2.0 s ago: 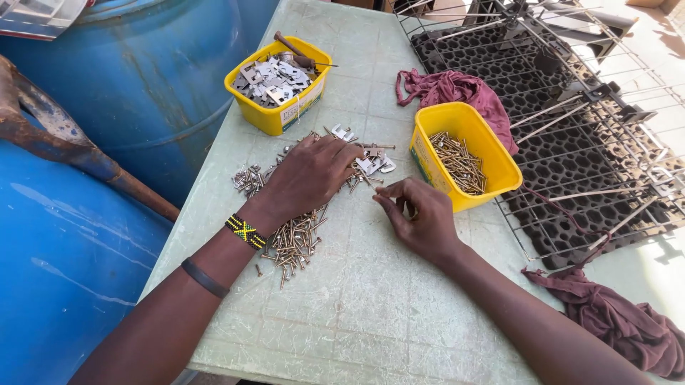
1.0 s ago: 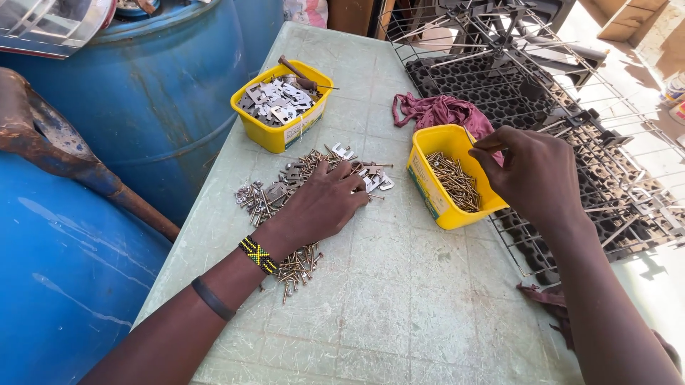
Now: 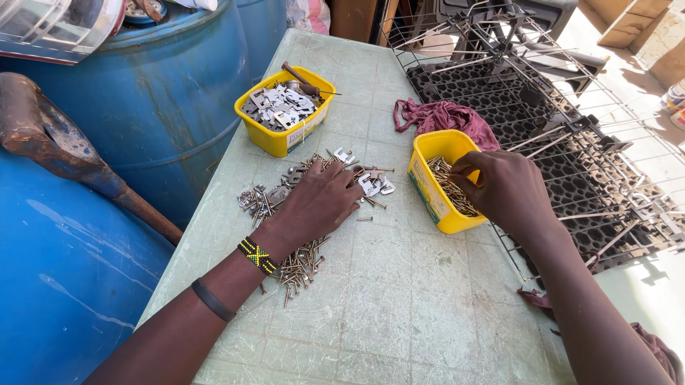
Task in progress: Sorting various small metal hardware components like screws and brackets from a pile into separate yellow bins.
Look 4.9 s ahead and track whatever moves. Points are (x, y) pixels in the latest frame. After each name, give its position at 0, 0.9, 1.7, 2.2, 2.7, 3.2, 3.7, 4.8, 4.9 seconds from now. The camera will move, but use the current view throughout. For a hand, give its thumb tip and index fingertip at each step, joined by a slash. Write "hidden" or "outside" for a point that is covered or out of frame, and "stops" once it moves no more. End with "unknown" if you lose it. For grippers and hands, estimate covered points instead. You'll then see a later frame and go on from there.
left hand: (359, 203)/(354, 196) (354, 206)/(356, 200) (373, 204)/(373, 199) (377, 203)/(377, 198) (374, 204)/(385, 201) (374, 201)/(386, 191) (365, 201)/(389, 200) (347, 159)/(358, 142) (321, 137)/(332, 123)
right hand: (460, 187)/(454, 166) (425, 186)/(423, 178) (382, 222)/(375, 215) (383, 220)/(375, 215) (385, 219)/(376, 212) (385, 220)/(383, 214) (382, 224)/(384, 220) (437, 187)/(432, 191) (466, 171)/(460, 172)

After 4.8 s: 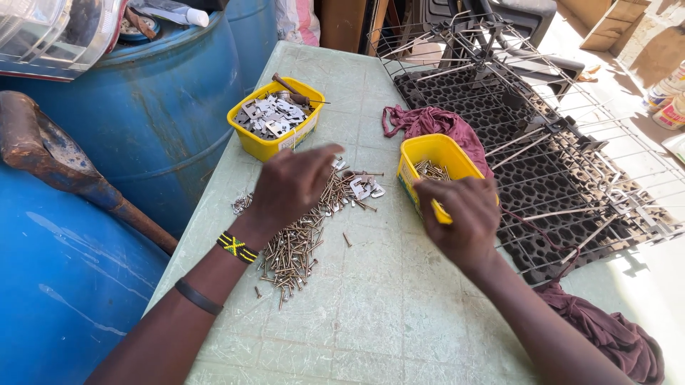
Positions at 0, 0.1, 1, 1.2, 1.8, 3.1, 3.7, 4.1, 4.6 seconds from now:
short screw: (347, 240) (347, 240) (346, 243) (347, 243) (372, 210) hidden hidden hidden hidden
left hand: (335, 165)/(345, 149) (309, 145)/(319, 131) (352, 243)/(349, 232) (346, 241)/(347, 239) (370, 213)/(370, 195) (228, 18)/outside (212, 16)/outside (219, 20)/outside (216, 7)/outside
right hand: (422, 189)/(417, 193) (449, 173)/(443, 174) (358, 245)/(355, 242) (361, 240)/(359, 236) (387, 221)/(385, 215) (372, 269)/(380, 273) (369, 260)/(381, 267) stops

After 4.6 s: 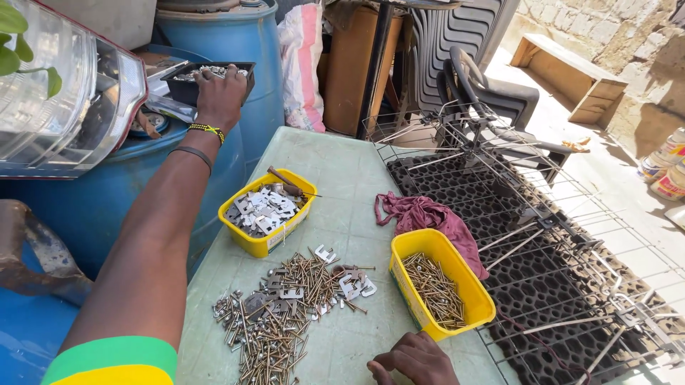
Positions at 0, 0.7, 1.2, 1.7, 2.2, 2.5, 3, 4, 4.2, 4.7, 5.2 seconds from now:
black plastic tray: (212, 81) (314, 80) (413, 332) (387, 313) (359, 292) (357, 293) (354, 289) (370, 241) (370, 217) (374, 161) (356, 173)
heap of silver screws and bolts: (209, 74) (265, 145) outside outside outside stops
left hand: (231, 99)/(238, 78) (291, 99)/(301, 79) (403, 356)/(417, 323) (388, 342)/(355, 293) (342, 276)/(325, 255) (339, 282)/(312, 260) (312, 275)/(299, 261) (347, 369)/(325, 283) (344, 364)/(326, 285) (341, 340)/(328, 286) (340, 343)/(327, 286)
right hand: (365, 365)/(374, 366) (410, 348)/(374, 310) (478, 304)/(394, 303) (397, 373)/(410, 299) (354, 361)/(353, 304) (337, 351)/(384, 267) (343, 346)/(380, 259) (388, 275)/(407, 226) (392, 249)/(413, 207) (408, 153)/(406, 165) (376, 200)/(378, 208)

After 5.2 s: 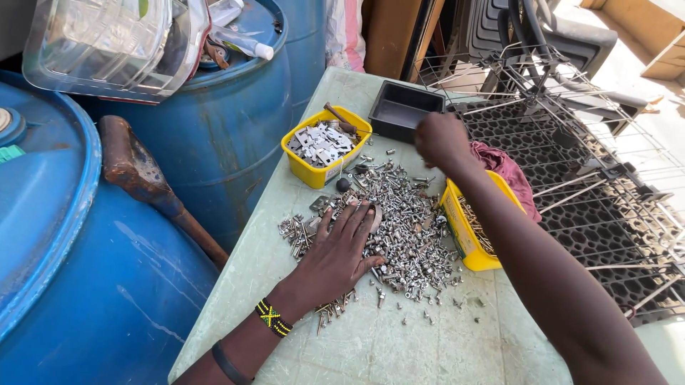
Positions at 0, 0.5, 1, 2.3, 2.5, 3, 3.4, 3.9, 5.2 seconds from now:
heap of silver screws and bolts: (407, 233) (406, 236) (409, 247) (397, 248) (397, 240) (399, 244) (397, 253) (397, 245) (401, 250)
left hand: (386, 260)/(374, 213) (386, 258)/(375, 212) (362, 226)/(357, 195) (321, 190)/(336, 185) (310, 195)/(311, 193) (336, 208)/(328, 194) (353, 218)/(334, 197) (334, 203)/(335, 189) (344, 203)/(341, 180)
right hand: (420, 142)/(421, 150) (387, 167)/(361, 160) (426, 209)/(409, 193) (400, 191)/(404, 181) (385, 162)/(403, 154) (390, 189)/(391, 181) (394, 204)/(393, 195) (384, 170)/(413, 167) (374, 185)/(372, 182)

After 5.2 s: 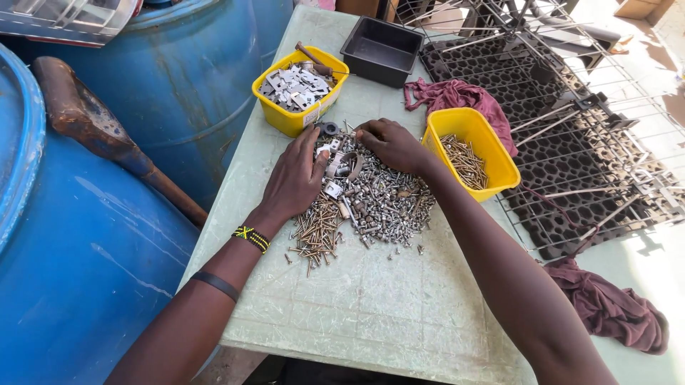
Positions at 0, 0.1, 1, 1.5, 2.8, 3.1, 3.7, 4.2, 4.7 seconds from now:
heap of silver screws and bolts: (385, 197) (386, 198) (382, 201) (380, 196) (411, 210) stops
curved metal strip: (356, 166) (356, 166) (356, 166) (356, 166) (373, 168) (392, 167) (400, 168) (408, 170) (408, 170)
left hand: (326, 151)/(321, 129) (326, 149)/(323, 127) (344, 155)/(348, 131) (351, 149)/(363, 132) (359, 181)/(378, 168) (371, 185)/(386, 155) (448, 185)/(462, 198) (429, 178)/(445, 184) (434, 176)/(449, 180)
right hand: (356, 132)/(353, 131) (361, 130)/(356, 132) (391, 152)/(385, 149) (372, 209)/(380, 160) (406, 217)/(392, 194) (408, 206)/(399, 178) (421, 211)/(404, 185) (425, 213)/(411, 182) (430, 209)/(416, 178)

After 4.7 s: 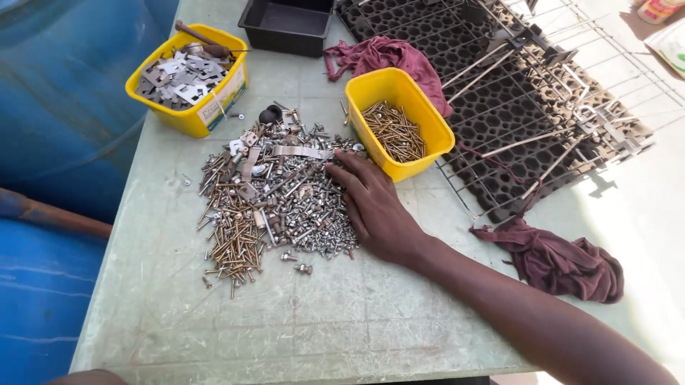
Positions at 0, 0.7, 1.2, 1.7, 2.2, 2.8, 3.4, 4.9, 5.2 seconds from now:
black plastic tray: (287, 24) (287, 24) (284, 13) (293, 52) (285, 58) stops
left hand: (336, 161)/(355, 161) (303, 190)/(312, 175) (289, 60)/(296, 19) (301, 71)/(308, 70) (320, 127)/(329, 128) (311, 126)/(332, 126) (296, 129)/(315, 128) (240, 262)/(253, 247) (257, 236)/(260, 227)
right hand: (347, 196)/(324, 164) (324, 203)/(314, 165) (332, 195)/(317, 172) (375, 151)/(362, 128) (373, 145)/(359, 126) (392, 177)/(367, 136) (328, 229)/(312, 190) (321, 223)/(307, 217) (320, 219)/(300, 215)

